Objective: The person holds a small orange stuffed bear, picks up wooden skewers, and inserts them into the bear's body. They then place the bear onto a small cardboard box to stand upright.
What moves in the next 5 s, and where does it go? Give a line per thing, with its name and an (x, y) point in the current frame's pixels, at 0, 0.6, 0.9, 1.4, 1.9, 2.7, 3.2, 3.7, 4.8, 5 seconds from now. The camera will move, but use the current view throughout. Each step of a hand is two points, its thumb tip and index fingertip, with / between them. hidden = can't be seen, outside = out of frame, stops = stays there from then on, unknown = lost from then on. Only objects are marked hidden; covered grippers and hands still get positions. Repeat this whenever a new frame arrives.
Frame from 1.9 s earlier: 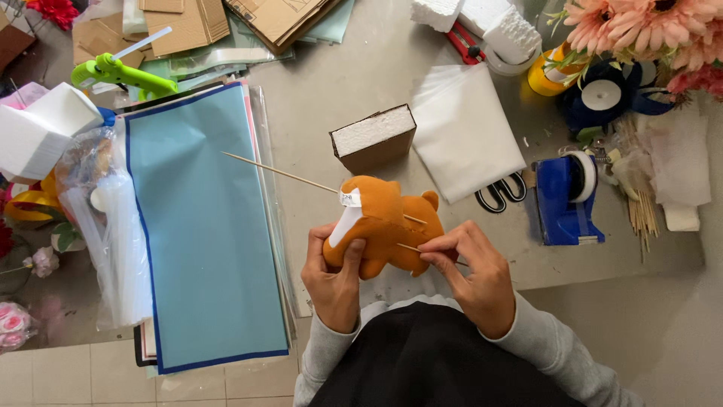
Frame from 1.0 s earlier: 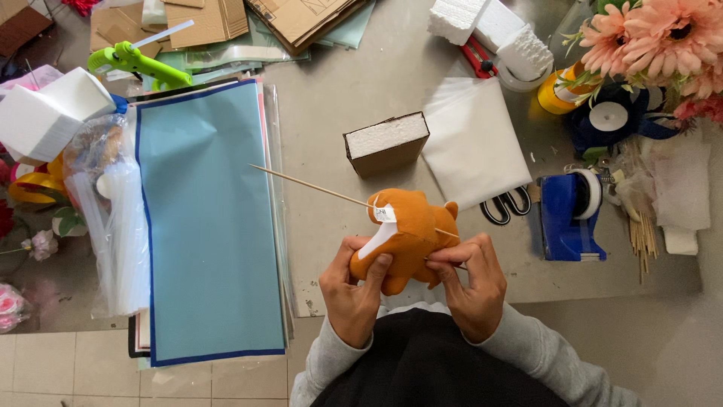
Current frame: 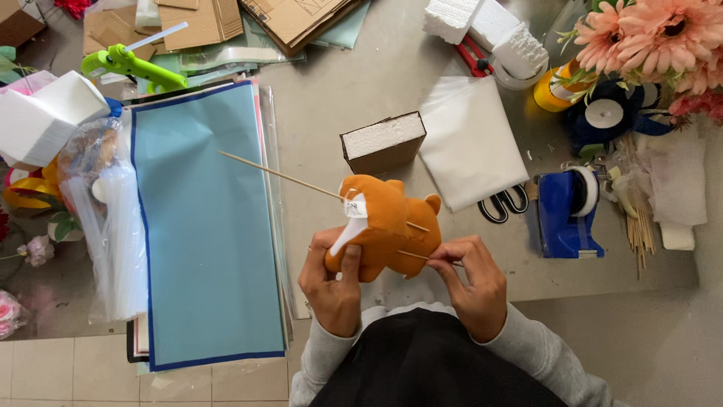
orange stuffed bear: (384, 226) (391, 229) (390, 229) (389, 231) (387, 229) (378, 229) (375, 239) (374, 242) (377, 250) (375, 249)
wooden skewer: (411, 254) (417, 257) (415, 256) (415, 260) (416, 266) (410, 263) (414, 274) hidden hidden hidden
wooden skewer: (324, 191) (330, 194) (330, 196) (329, 201) (315, 215) (309, 208) (298, 233) (293, 244) (302, 261) (299, 261)
left hand: (353, 249)/(353, 243) (357, 255)/(363, 247) (354, 256)/(361, 248) (348, 259)/(358, 249) (343, 274)/(349, 246) (342, 269)/(336, 244) (343, 281)/(334, 279) (339, 284)/(333, 287) (352, 303)/(343, 299) (349, 302)/(341, 298)
right hand: (430, 265)/(435, 263) (434, 267)/(440, 266) (432, 268)/(440, 267) (431, 267)/(439, 267) (430, 269)/(439, 271) (426, 269)/(433, 269) (431, 275)/(430, 272) (436, 280)/(416, 276) (432, 277)/(424, 279) (429, 275)/(423, 278)

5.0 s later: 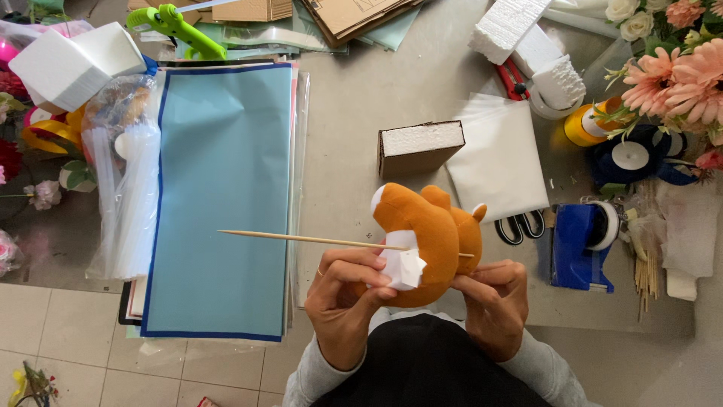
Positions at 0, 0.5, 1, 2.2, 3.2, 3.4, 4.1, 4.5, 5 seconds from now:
orange stuffed bear: (424, 243) (420, 240) (419, 238) (422, 243) (416, 241) (413, 239) (417, 245) (416, 246) (405, 244)
wooden skewer: (346, 243) (343, 236) (339, 235) (349, 236) (341, 233) (335, 232) (346, 236) (347, 241) (351, 230)
left hand: (391, 291)/(382, 286) (387, 284)/(378, 280) (384, 283)/(375, 280) (392, 285)/(381, 281) (386, 284)/(372, 285) (378, 279)/(370, 280) (388, 286)/(378, 282) (393, 291)/(381, 285) (398, 283)/(381, 278)

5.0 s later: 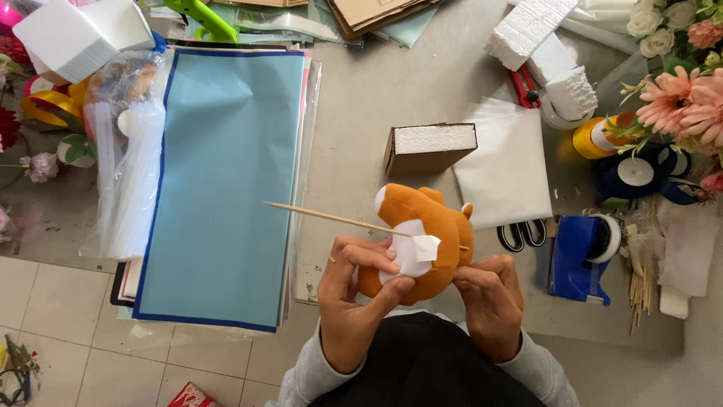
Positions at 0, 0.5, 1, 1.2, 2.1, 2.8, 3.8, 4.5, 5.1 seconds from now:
orange stuffed bear: (420, 243) (426, 243) (413, 229) (405, 225) (410, 223) (426, 227) (436, 240) (391, 221) (411, 186)
wooden skewer: hidden hidden (438, 258) (421, 255) (385, 248) (353, 246) (360, 255) (389, 287) hidden
wooden skewer: (366, 225) (378, 227) (352, 212) (337, 213) (344, 220) (359, 218) (363, 229) (418, 265) hidden
left hand: (411, 282)/(394, 276) (413, 283)/(398, 283) (391, 255)/(368, 203) (376, 254)/(354, 197) (397, 252)/(361, 205) (417, 252)/(380, 205) (424, 272)/(393, 211) (360, 245)/(404, 258) (352, 180)/(364, 140)
right hand: (459, 282)/(455, 276) (458, 284)/(459, 284) (457, 276)/(458, 264) (483, 274)/(489, 263) (484, 259)/(493, 254) (478, 258)/(501, 226) (473, 251)/(481, 239) (418, 257)/(416, 247) (443, 240)/(434, 244)

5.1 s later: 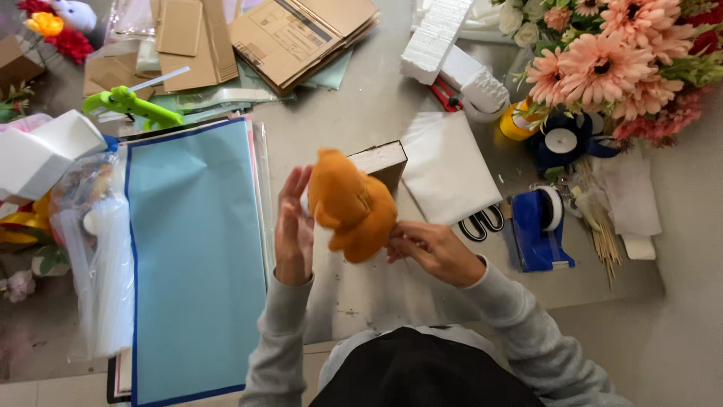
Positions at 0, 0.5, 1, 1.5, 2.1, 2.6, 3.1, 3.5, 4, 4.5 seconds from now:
orange stuffed bear: (351, 207) (392, 257) (418, 288) (421, 291) (407, 264) (377, 229) (376, 198) (387, 163) (417, 155) (412, 164)
wooden skewer: hidden hidden hidden hidden (419, 316) (395, 298) (400, 274) (410, 244) (398, 244) (401, 252)
wooden skewer: hidden hidden hidden hidden (433, 312) (414, 291) (423, 272) (427, 246) (430, 237) (425, 249)
left hand: (291, 216)/(299, 178) (334, 236)/(344, 238) (357, 261)/(355, 266) (356, 246)/(366, 253) (350, 231)/(371, 226) (317, 195)/(348, 187) (287, 195)/(324, 166) (414, 246)/(399, 221) (393, 236)/(399, 232) (436, 251)/(380, 207)
right hand: (391, 246)/(386, 252) (426, 261)/(414, 261) (451, 259)/(432, 242) (451, 229)/(439, 253) (453, 207)/(437, 226) (445, 204)/(426, 196) (414, 255)/(407, 256) (423, 227)/(416, 224) (426, 221)/(423, 215) (425, 230)/(424, 222)

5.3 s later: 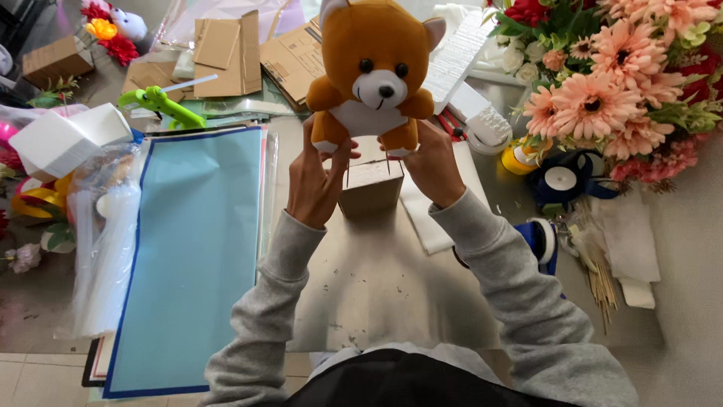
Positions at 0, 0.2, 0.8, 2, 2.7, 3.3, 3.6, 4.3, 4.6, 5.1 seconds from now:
orange stuffed bear: (372, 77) (367, 69) (366, 78) (360, 83) (360, 81) (367, 83) (359, 87) (351, 88) stops
wooden skewer: (348, 170) (345, 158) (349, 153) hidden hidden (346, 162) stops
left hand: (347, 147)/(334, 123) (345, 135)/(329, 107) (346, 139)/(332, 114) (344, 143)/(326, 120) (345, 143)/(327, 121) (348, 152)/(338, 134) (344, 152)/(343, 143) (344, 153)/(346, 149) stops
right hand: (386, 147)/(386, 137) (386, 137)/(387, 124) (391, 133)/(388, 122) (383, 138)/(379, 120) (382, 136)/(378, 114) (376, 138)/(380, 126) (373, 137)/(377, 129) (372, 140)/(371, 132) (373, 143)/(374, 135) (373, 142)/(374, 137)

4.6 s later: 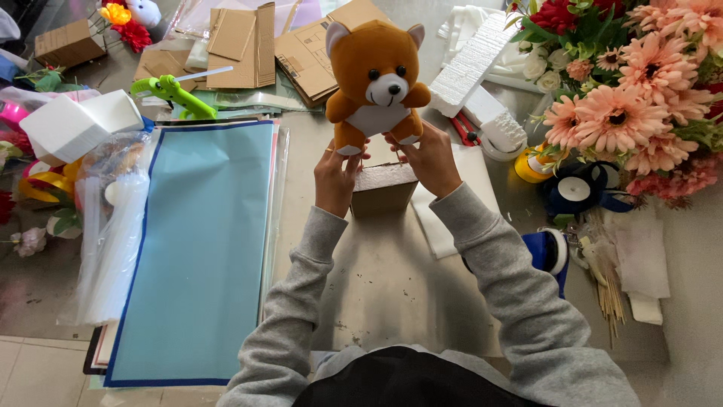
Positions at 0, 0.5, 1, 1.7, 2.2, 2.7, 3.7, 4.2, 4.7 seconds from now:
orange stuffed bear: (375, 88) (374, 91) (377, 92) (381, 96) (382, 97) (386, 100) (387, 105) (388, 102) (396, 99)
left hand: (362, 155)/(365, 151) (360, 156)/(362, 150) (362, 156)/(364, 152) (361, 158)/(363, 153) (361, 160)/(363, 155) (361, 161)/(362, 154) (362, 166)/(362, 159) (349, 89)/(332, 54) (361, 64)/(357, 69)
right hand: (391, 144)/(392, 136) (391, 143)/(392, 138) (393, 144)/(394, 140) (390, 147)/(395, 148) stops

